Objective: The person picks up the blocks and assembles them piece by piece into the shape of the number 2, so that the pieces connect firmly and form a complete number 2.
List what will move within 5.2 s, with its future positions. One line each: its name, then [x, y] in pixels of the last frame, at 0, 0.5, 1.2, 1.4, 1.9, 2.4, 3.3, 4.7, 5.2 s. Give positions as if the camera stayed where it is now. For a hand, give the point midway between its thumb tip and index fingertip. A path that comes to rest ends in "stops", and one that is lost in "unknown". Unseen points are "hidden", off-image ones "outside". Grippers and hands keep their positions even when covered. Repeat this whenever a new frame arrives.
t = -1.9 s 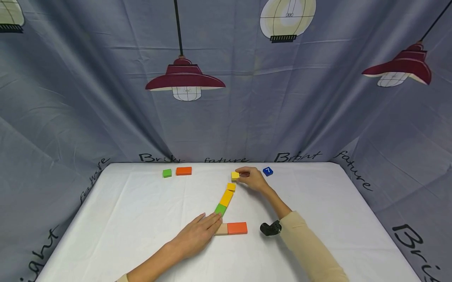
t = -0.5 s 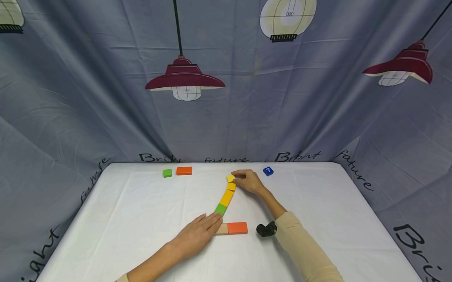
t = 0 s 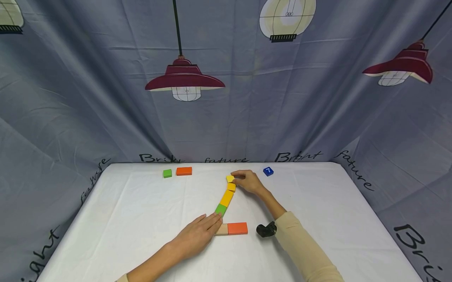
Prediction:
blue block with a white 7: [268, 171] [268, 171] [268, 171] [268, 171] [268, 171] [268, 171] [268, 171] [249, 171] [241, 171]
right hand: [236, 178] [236, 178] [237, 179] [237, 179] [248, 172] [267, 168] [275, 172] [255, 171] [247, 171]

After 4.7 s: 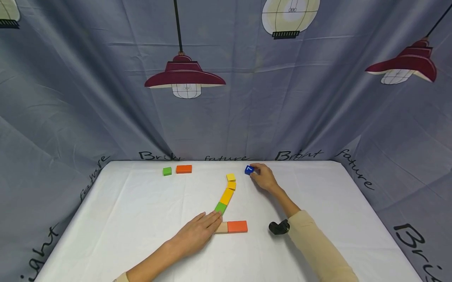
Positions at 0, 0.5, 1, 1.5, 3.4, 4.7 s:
blue block with a white 7: [249, 169] [242, 170] [237, 169] [233, 168] [227, 170] [228, 170]
right hand: [256, 170] [247, 170] [243, 169] [240, 168] [234, 169] [236, 166]

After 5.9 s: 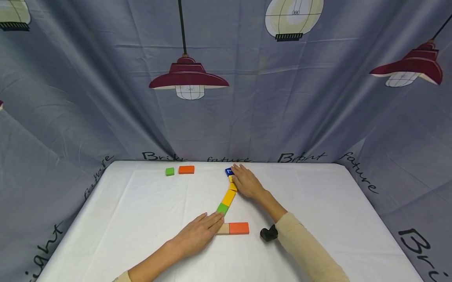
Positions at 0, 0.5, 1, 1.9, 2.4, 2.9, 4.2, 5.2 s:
orange rectangular block: [186, 169] [186, 169] [186, 169] [186, 169] [186, 169] [187, 170] [207, 168] [218, 166]

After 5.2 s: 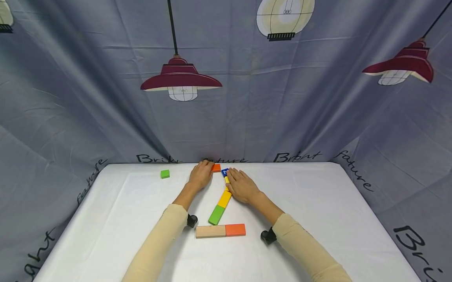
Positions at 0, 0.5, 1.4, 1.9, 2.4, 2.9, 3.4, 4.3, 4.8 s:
small green square block: [165, 174] [165, 174] [165, 174] [165, 174] [164, 174] [166, 171] [180, 168] [200, 170] [201, 170]
left hand: [217, 168] [218, 167] [184, 168] [172, 172] [169, 173] [171, 171] [186, 168] [206, 170] [207, 171]

